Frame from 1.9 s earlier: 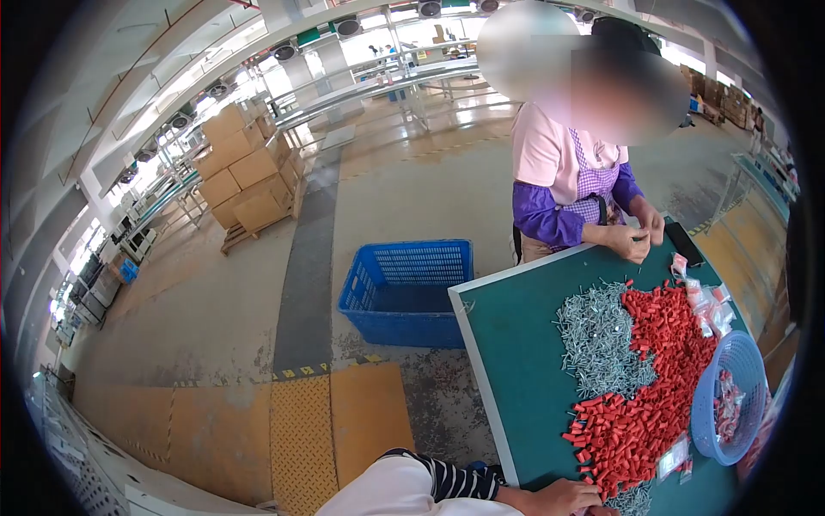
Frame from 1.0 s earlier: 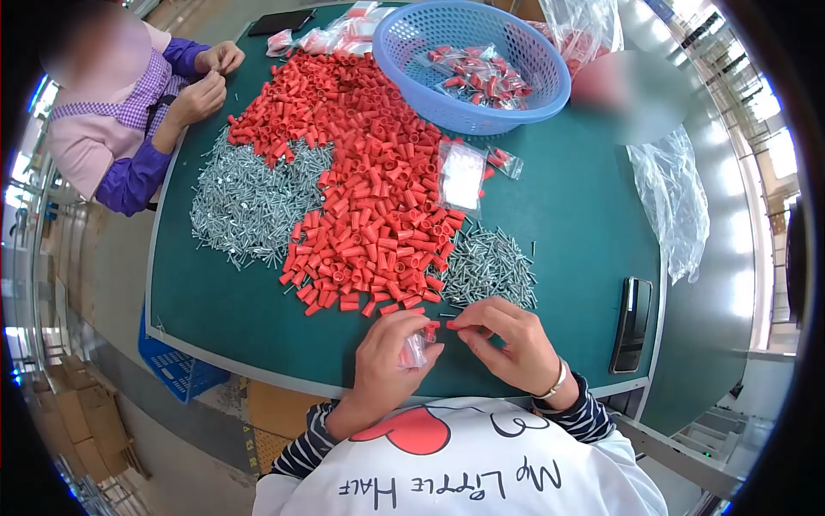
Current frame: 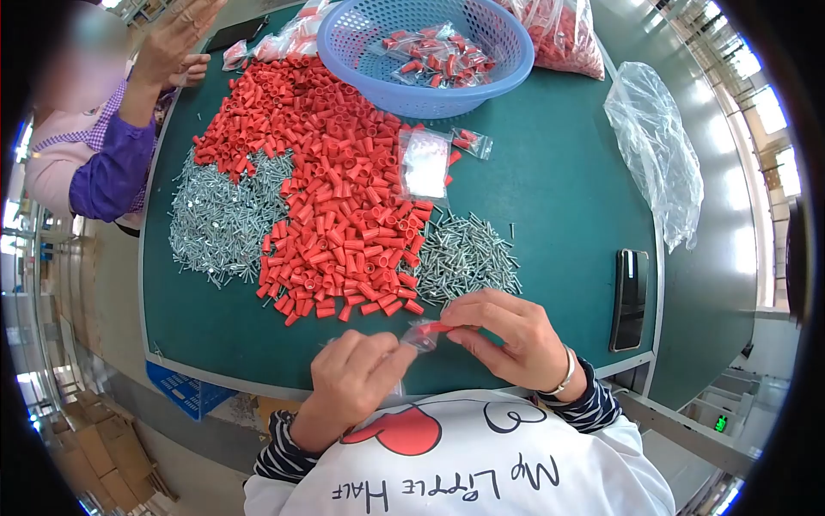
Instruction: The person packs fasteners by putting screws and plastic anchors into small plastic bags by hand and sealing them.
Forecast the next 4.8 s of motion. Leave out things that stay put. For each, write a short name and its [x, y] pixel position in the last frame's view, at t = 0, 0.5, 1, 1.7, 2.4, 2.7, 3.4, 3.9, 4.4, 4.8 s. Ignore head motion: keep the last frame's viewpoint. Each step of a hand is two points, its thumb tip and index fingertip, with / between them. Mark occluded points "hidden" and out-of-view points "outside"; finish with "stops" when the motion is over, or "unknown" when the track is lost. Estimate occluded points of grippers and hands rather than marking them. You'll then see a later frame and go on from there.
bunch of empty small plastic bags: [394, 384] [411, 384] [373, 365] [385, 363] [392, 353] [393, 355] [359, 334] [337, 320] [343, 338] [345, 344]
small clear zip bag: [421, 337] [423, 344] [425, 337] [443, 343] [442, 340] [428, 349] [418, 271] [411, 220] [438, 217] [444, 194]
red plastic anchor: [437, 328] [434, 331] [431, 334] hidden hidden hidden hidden hidden [436, 223] [446, 202]
left hand: [390, 362]/[410, 348] [405, 363]/[419, 348] [411, 354]/[399, 330] [421, 349]/[419, 340] [413, 349]/[408, 344] [413, 347]/[404, 342] [385, 307]/[377, 300] [369, 298]/[376, 287] [349, 300]/[377, 290] [350, 303]/[383, 294]
right hand: [457, 338]/[449, 325] [443, 362]/[439, 343] [441, 357]/[443, 344] [432, 357]/[439, 325] [451, 330]/[455, 325] [426, 352]/[436, 338] [397, 285]/[409, 281] [437, 196]/[425, 197] [451, 211]/[440, 197] [462, 195]/[458, 191]

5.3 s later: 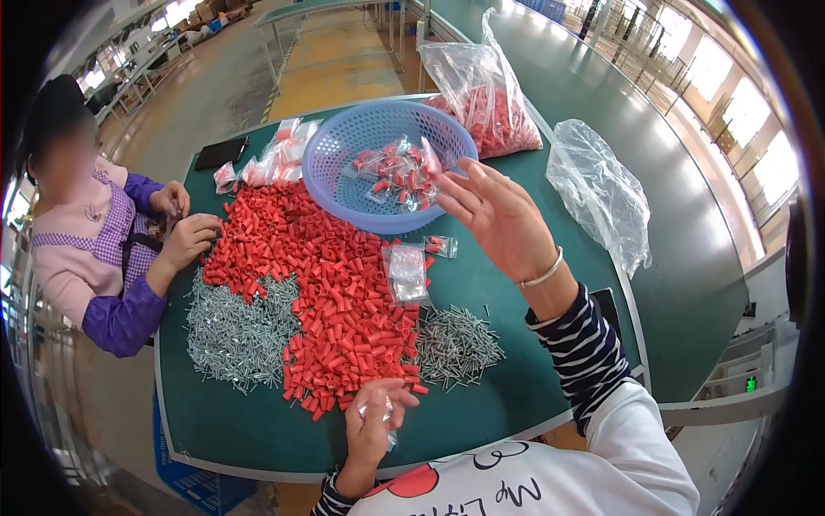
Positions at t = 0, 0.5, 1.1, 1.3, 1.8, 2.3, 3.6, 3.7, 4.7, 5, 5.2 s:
bunch of empty small plastic bags: [380, 419] [397, 411] [396, 407] [401, 405] [404, 409] [402, 412] [359, 428] [371, 426] [415, 433] [405, 435] [407, 436]
small filled bag of fasteners: [441, 246] [441, 246] [447, 252] [464, 210] hidden hidden hidden hidden hidden hidden hidden
left hand: [373, 389]/[397, 385] [404, 386]/[416, 372] [404, 382]/[421, 375] [413, 383]/[430, 378] [406, 381]/[429, 374] [381, 372]/[415, 371] [358, 396]/[365, 376] [387, 405]/[388, 383] [432, 418]/[428, 410] [423, 418]/[420, 417] [424, 421]/[419, 424]
right hand: [475, 185]/[455, 176] [421, 407]/[416, 392] [442, 256]/[450, 248] [461, 216]/[468, 206] [497, 186]/[500, 175] [464, 199]/[468, 177] [442, 395]/[437, 402] [442, 394]/[439, 406] [443, 412]/[445, 405] [444, 423]/[449, 418] [447, 424]/[450, 416]

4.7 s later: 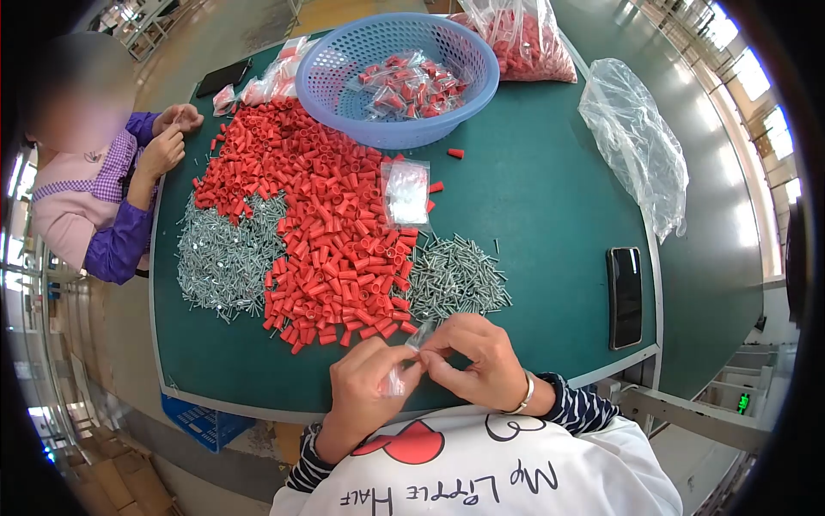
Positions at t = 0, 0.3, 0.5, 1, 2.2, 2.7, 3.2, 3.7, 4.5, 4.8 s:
small clear zip bag: [420, 339] [421, 358] [419, 356] [431, 358] [419, 356] [422, 357] [414, 357] [417, 354] [419, 358] [425, 353]
few silver screws: hidden hidden hidden hidden [440, 289] [449, 291] [434, 324] [434, 320] [408, 353] hidden
left hand: [416, 366]/[411, 357] [406, 365]/[402, 364] [407, 368]/[401, 372] [440, 388]/[430, 350] [430, 366]/[418, 340] [431, 364]/[421, 340] [423, 363]/[413, 342] [425, 364]/[413, 339] [431, 364]/[419, 339] [431, 363]/[421, 339]
right hand: [427, 362]/[430, 354] [427, 375]/[433, 371] [432, 376]/[434, 368] [446, 385]/[434, 367] [447, 293]/[441, 280] [459, 291]/[446, 282] [443, 325]/[438, 314] [441, 324]/[443, 321] [431, 366]/[408, 351] [416, 309]/[404, 296]

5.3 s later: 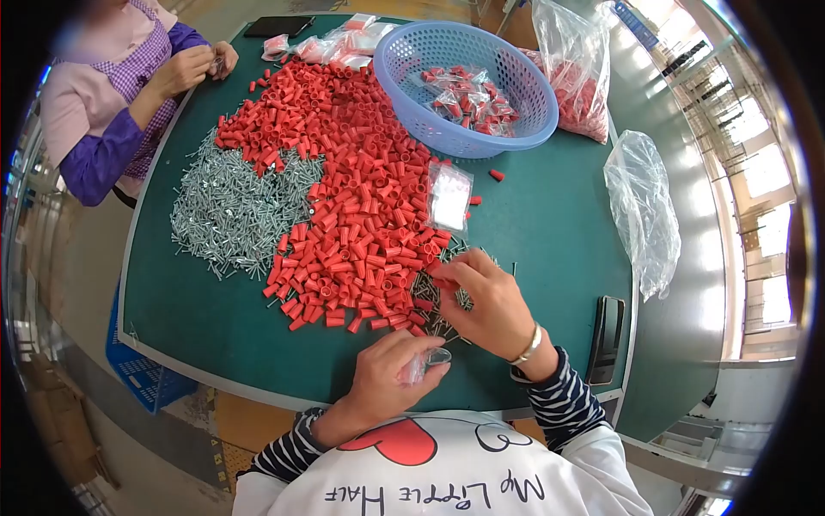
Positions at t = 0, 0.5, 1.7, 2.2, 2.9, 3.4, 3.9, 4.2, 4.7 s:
bunch of empty small plastic bags: [412, 369] [412, 365] [402, 370] [397, 369] [396, 377] [408, 378] [376, 363] [389, 371] [387, 361]
red plastic anchor: [443, 284] hidden hidden [447, 354] [447, 353] hidden hidden hidden hidden
left hand: [442, 368]/[439, 342] [440, 364]/[436, 337] [444, 367]/[425, 356] [432, 355]/[429, 349] [433, 356]/[428, 350] [433, 355]/[429, 351] [384, 329]/[409, 315] [398, 340]/[427, 319] [377, 324]/[409, 313]
right hand: [441, 300]/[437, 283] [445, 316]/[435, 300] [450, 366]/[444, 350] [455, 350]/[453, 345] [456, 349]/[456, 343] [452, 353]/[453, 351] [491, 260]/[489, 238] [402, 360]/[403, 338] [415, 349]/[413, 341]

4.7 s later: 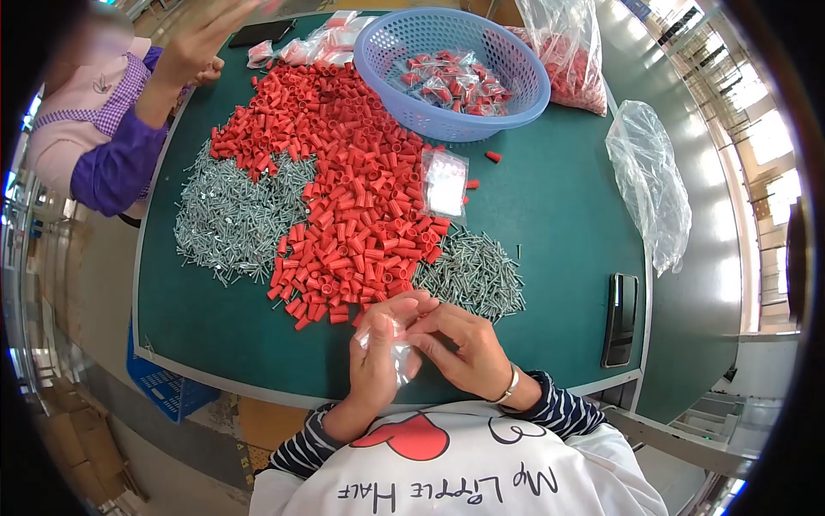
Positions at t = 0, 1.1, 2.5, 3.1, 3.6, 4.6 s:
bunch of empty small plastic bags: [389, 355] [392, 347] [406, 367] [404, 377] [417, 369] [395, 361]
small clear zip bag: [405, 359] [429, 345] [454, 348] [443, 343] [452, 330] [444, 342]
left hand: [376, 318]/[409, 305] [391, 311]/[410, 293] [440, 347]/[442, 330] [443, 354]/[433, 353] [446, 356]/[443, 348] [435, 346]/[432, 344]
right hand: [418, 341]/[415, 333] [442, 330]/[443, 318] [454, 347]/[445, 303] [455, 351]/[454, 338] [458, 344]/[460, 340] [451, 346]/[458, 339]

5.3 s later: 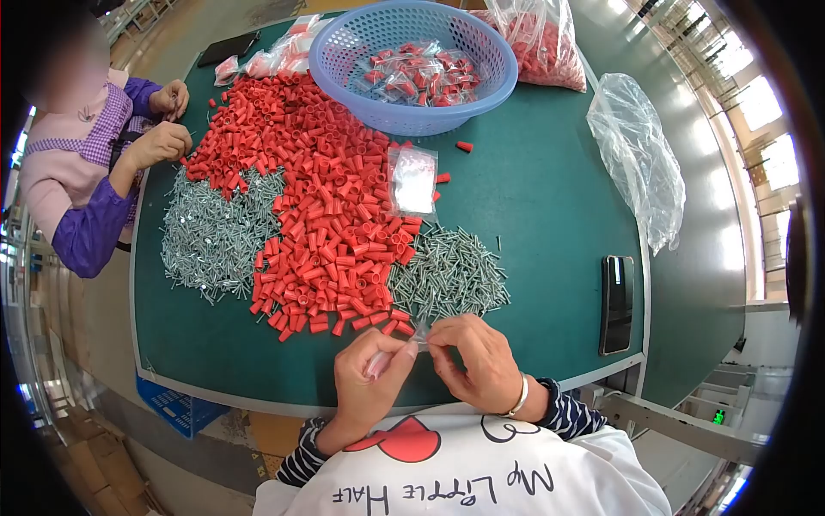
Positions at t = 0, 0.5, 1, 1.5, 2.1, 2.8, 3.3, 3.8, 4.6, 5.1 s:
bunch of empty small plastic bags: [376, 365] [405, 377] [419, 385] [413, 383] [417, 414] [409, 386] [417, 383] [410, 380] [405, 368] [402, 361]
small clear zip bag: [420, 337] [435, 352] [437, 374] [431, 384] [432, 384] [433, 385] [439, 379] [432, 374] [431, 362] [425, 354]
left hand: [409, 350]/[405, 354] [438, 374]/[432, 348] [452, 391]/[450, 356] [452, 409]/[450, 378] [434, 453]/[453, 434] [447, 414]/[457, 375] [455, 404]/[456, 363] [453, 392]/[450, 357] [446, 375]/[430, 348] [443, 362]/[423, 340]
right hand: [431, 356]/[434, 342] [451, 374]/[433, 357] [459, 383]/[441, 378] [465, 387]/[437, 388] [447, 442]/[435, 433] [458, 393]/[446, 385] [458, 388]/[450, 377] [457, 378]/[447, 371] [438, 294]/[443, 282] [454, 291]/[451, 288]

